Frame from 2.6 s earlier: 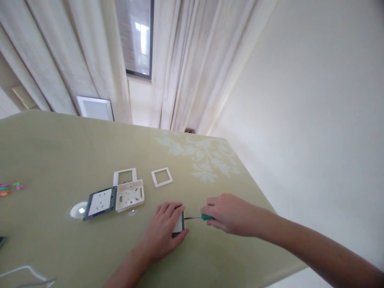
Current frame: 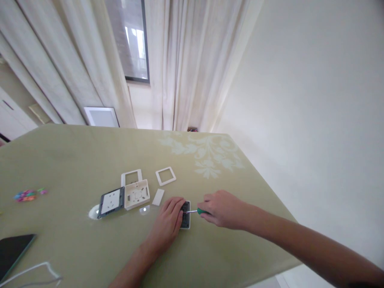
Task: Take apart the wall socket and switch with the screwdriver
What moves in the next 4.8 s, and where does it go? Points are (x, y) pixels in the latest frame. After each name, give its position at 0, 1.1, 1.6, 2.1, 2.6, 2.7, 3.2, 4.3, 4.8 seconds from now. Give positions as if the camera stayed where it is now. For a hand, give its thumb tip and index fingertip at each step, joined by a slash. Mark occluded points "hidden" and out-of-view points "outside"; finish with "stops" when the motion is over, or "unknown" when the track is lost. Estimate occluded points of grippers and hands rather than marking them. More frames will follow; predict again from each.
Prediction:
green-handled screwdriver: (200, 211) (210, 210) (213, 211) (217, 210) (217, 210) (217, 210) (217, 210) (201, 191) (201, 190)
white switch box with dark mechanism: (182, 215) (180, 215) (192, 226) (192, 230) (192, 230) (192, 230) (192, 230) (182, 216) (182, 216)
white switch rocker: (158, 197) (158, 197) (158, 197) (163, 197) (167, 197) (167, 197) (169, 195) (170, 191) (170, 191)
white switch rocker: hidden (174, 217) (169, 210) (164, 204) (159, 199) hidden hidden (163, 192) (163, 192)
left hand: (180, 210)/(186, 202) (179, 210)/(182, 202) (191, 219)/(195, 214) (173, 187)/(178, 183) (157, 203)/(168, 193) (157, 202)/(168, 195) (168, 199)/(167, 194) (184, 223)/(185, 202) (183, 224)/(184, 201)
right hand: (202, 214)/(203, 214) (210, 212)/(207, 207) (214, 217)/(211, 206) (217, 214)/(215, 206) (218, 215)/(215, 207) (219, 215)/(217, 205) (220, 215)/(218, 205) (193, 185)/(196, 185) (193, 186)/(195, 184)

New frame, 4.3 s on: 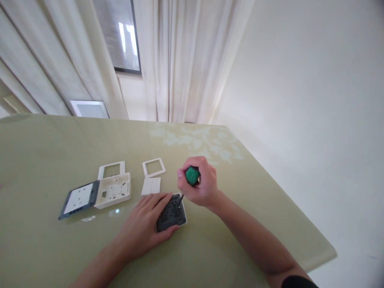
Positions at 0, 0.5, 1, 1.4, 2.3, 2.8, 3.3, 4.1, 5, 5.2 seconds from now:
green-handled screwdriver: (190, 180) (190, 179) (185, 187) (187, 188) (189, 189) (187, 194) (194, 185) (188, 196) (192, 189) (187, 195)
right hand: (180, 173)/(183, 171) (181, 174)/(182, 171) (180, 188)/(179, 188) (183, 187)/(185, 183) (188, 181)/(192, 183) (188, 184)/(187, 186) (190, 181)/(197, 185) (188, 190)/(192, 193) (190, 183)/(197, 185) (191, 187)/(189, 188)

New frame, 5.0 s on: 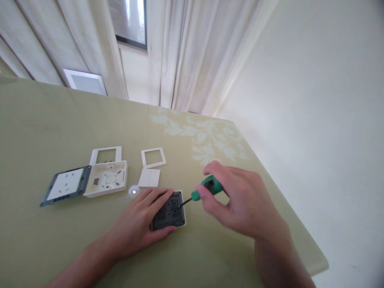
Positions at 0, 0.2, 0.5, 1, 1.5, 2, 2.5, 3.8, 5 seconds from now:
green-handled screwdriver: (200, 193) (195, 200) (197, 196) (193, 199) (196, 195) (203, 205) (200, 207) (194, 208) (198, 209)
white switch box with dark mechanism: (168, 211) (168, 212) (168, 212) (168, 212) (168, 213) (165, 212) (169, 231) (163, 214) (168, 217)
left hand: (170, 222)/(175, 192) (169, 222)/(175, 192) (170, 223)/(175, 192) (169, 223)/(175, 193) (169, 226)/(177, 195) (167, 228)/(175, 195) (189, 209)/(191, 214) (181, 219)/(182, 215) (179, 207)/(174, 221)
right hand: (198, 187)/(205, 188) (200, 193)/(197, 192) (197, 191)/(198, 192) (200, 193)/(198, 192) (191, 198)/(194, 191) (195, 207)/(200, 198) (196, 204)/(197, 197) (195, 210)/(182, 200) (178, 213)/(186, 201)

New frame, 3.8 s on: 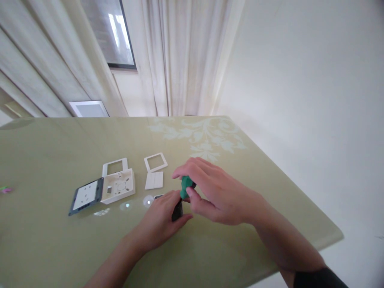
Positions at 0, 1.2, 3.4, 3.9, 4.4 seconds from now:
green-handled screwdriver: (185, 190) (189, 191) (185, 186) (183, 185) (189, 180)
left hand: (186, 211)/(187, 207) (182, 199)/(180, 213) unknown
right hand: (187, 192)/(174, 185) (172, 196)/(179, 187) (180, 189)/(176, 183) (180, 188)/(175, 182) (178, 182)/(178, 172)

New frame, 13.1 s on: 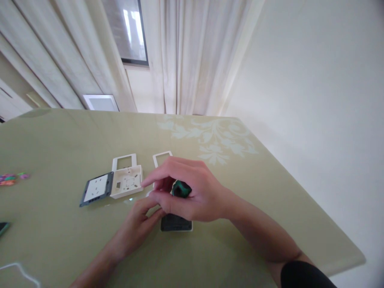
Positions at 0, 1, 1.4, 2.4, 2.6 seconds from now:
green-handled screwdriver: (179, 190) (170, 189) (186, 178) (183, 184) (183, 185)
left hand: (166, 206)/(169, 207) (171, 204)/(169, 205) (175, 227)/(178, 197) (175, 230)/(176, 195) (174, 231)/(176, 195)
right hand: (152, 198)/(143, 192) (147, 198)/(138, 185) (170, 166)/(162, 154) (163, 169)/(157, 163) (164, 170)/(157, 163)

